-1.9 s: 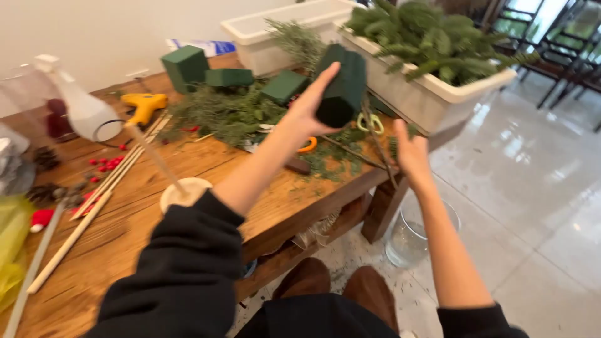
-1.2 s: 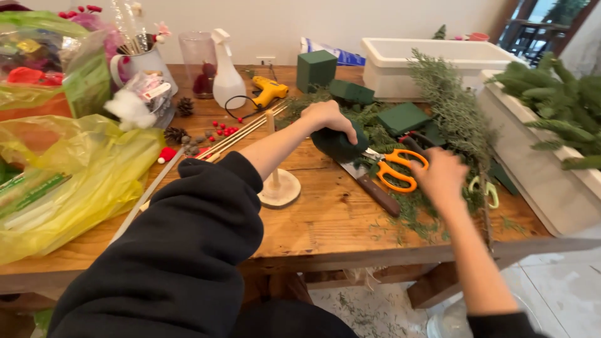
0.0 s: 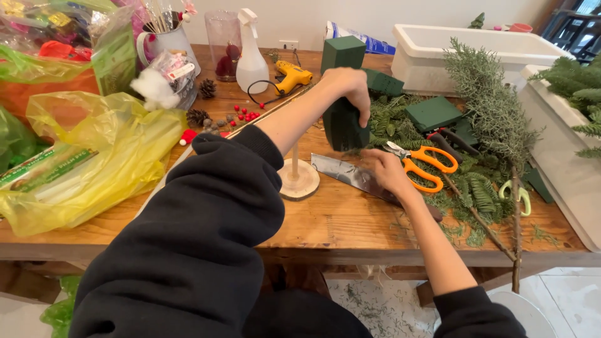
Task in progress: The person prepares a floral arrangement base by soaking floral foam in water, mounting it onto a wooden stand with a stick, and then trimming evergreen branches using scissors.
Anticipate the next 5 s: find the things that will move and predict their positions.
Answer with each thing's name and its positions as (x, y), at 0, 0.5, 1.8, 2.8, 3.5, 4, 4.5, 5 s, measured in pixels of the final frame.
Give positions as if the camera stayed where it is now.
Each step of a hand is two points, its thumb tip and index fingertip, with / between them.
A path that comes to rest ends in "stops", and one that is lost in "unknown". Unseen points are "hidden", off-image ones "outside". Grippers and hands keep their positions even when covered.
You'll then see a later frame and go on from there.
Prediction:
tall trimmed green floral foam block: (346, 120) (343, 146) (371, 141) (301, 50) (301, 59) stops
knife with brown wooden handle: (366, 182) (366, 182) (380, 187) (342, 168) stops
left hand: (370, 124)/(358, 91) (361, 149)/(359, 122) (393, 147)/(370, 105) (319, 32)/outside (315, 44)/(304, 2) (315, 45)/(306, 4) (315, 46)/(304, 6) (308, 28)/(304, 11)
right hand: (376, 161)/(359, 153) (365, 169)/(373, 140) (382, 198)/(393, 181) (352, 100)/(345, 86) (317, 60)/(332, 47) (318, 61)/(339, 49) (292, 81)/(311, 43) (289, 85)/(310, 42)

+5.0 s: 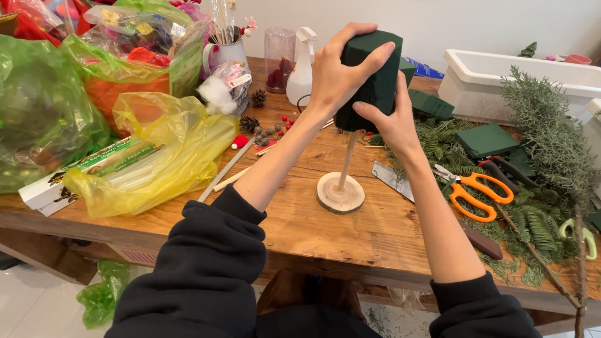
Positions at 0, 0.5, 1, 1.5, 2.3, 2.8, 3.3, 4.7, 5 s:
tall trimmed green floral foam block: (370, 82) (369, 86) (369, 91) (367, 95) (365, 105) (366, 107) (363, 112) (362, 118) (361, 120)
left hand: (386, 50)/(380, 34) (384, 57)/(378, 41) (385, 63)/(377, 46) (383, 68)/(376, 51) (381, 80)/(373, 63) (380, 85)/(373, 66) (378, 90)/(370, 71) (375, 100)/(368, 80) (375, 103)/(369, 83)
right hand: (356, 102)/(378, 63) (356, 107)/(378, 69) (355, 111)/(376, 73) (354, 115)/(375, 77) (353, 124)/(376, 86) (352, 127)/(376, 89) (350, 132)/(373, 94) (349, 140)/(371, 104) (348, 141)/(372, 104)

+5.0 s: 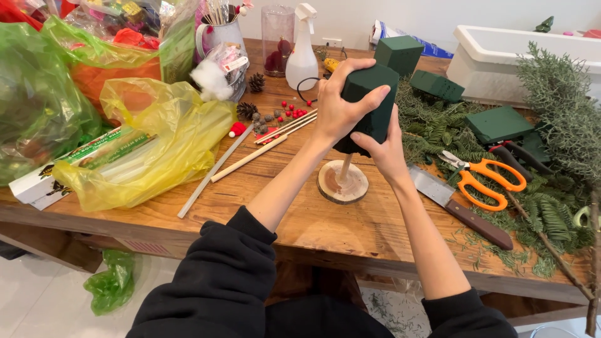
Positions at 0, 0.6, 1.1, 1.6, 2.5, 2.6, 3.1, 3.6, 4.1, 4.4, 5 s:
tall trimmed green floral foam block: (367, 109) (367, 114) (364, 118) (364, 120) (362, 123) (362, 124) (357, 149) (353, 159) (354, 161) (352, 158) (348, 159)
left hand: (383, 90)/(376, 67) (383, 95)/(375, 72) (386, 103)/(371, 73) (385, 104)/(371, 74) (383, 111)/(370, 81) (381, 113)/(369, 82) (373, 140)/(359, 115) (368, 155)/(356, 127) (370, 157)/(358, 131) (371, 128)/(365, 99) (363, 49)/(362, 47)
right hand: (353, 132)/(379, 90) (353, 136)/(378, 95) (350, 140)/(380, 97) (349, 141)/(380, 98) (347, 147)/(375, 104) (345, 148)/(374, 105) (335, 170)/(366, 129) (336, 182)/(360, 141) (335, 183)/(362, 144) (337, 176)/(373, 126) (336, 169)/(363, 133)

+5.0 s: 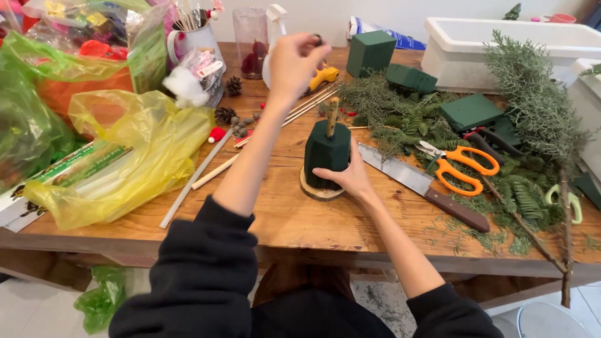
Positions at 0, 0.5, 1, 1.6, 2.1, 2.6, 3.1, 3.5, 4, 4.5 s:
tall trimmed green floral foam block: (327, 155) (339, 153) (506, 157) outside outside outside outside outside outside outside
wood slice stand with upright stick: (323, 187) (323, 187) (499, 209) outside outside outside outside outside outside outside
left hand: (330, 46)/(330, 45) (298, 144)/(299, 153) (455, 163)/(476, 175) outside outside outside outside outside outside outside
right hand: (315, 166)/(340, 129) (323, 171)/(349, 130) (481, 178)/(534, 132) outside outside outside outside outside outside outside

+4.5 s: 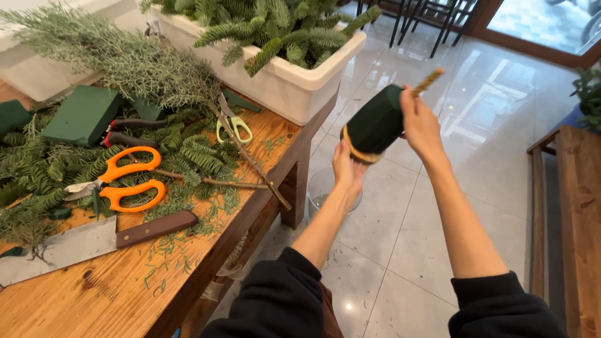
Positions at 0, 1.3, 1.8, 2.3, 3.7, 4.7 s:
tall trimmed green floral foam block: (377, 122) (364, 148) (361, 141) (401, 111) (114, 180) outside
wood slice stand with upright stick: (360, 148) (353, 178) (347, 166) (357, 109) (159, 214) outside
left hand: (343, 140)/(349, 133) (322, 172)/(322, 165) (295, 177)/(302, 168) (328, 88)/(333, 82) outside outside/(40, 335)
right hand: (404, 88)/(405, 87) (364, 97)/(371, 92) (383, 92)/(384, 89) (457, 96)/(461, 98) (38, 75)/(37, 64) (38, 242)/(18, 237)

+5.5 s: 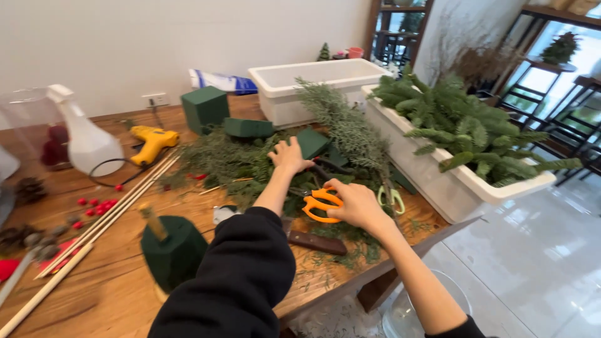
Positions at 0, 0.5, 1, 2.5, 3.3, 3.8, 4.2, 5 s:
orange-handled scissors: (319, 204) (355, 203) (266, 255) (343, 262) (322, 261) (319, 260) (317, 255) (302, 240)
flat green floral foam slab: (311, 144) (275, 142) stops
small fir sprig: hidden hidden hidden hidden (284, 153) (265, 199) (263, 211) (248, 198)
left hand: (312, 166)/(293, 141) (279, 98)/(270, 92) (187, 76)/(193, 73) (276, 210)/(268, 202) (283, 157)/(287, 158) (263, 197)/(262, 195) (268, 208)/(258, 201) (259, 204)/(251, 200)
right hand: (328, 215)/(327, 190) (329, 220)/(334, 188) (221, 284)/(231, 235) (336, 245)/(329, 238) (313, 247)/(310, 239) (310, 249)/(309, 240) (301, 241)/(303, 235) (286, 229)/(293, 225)

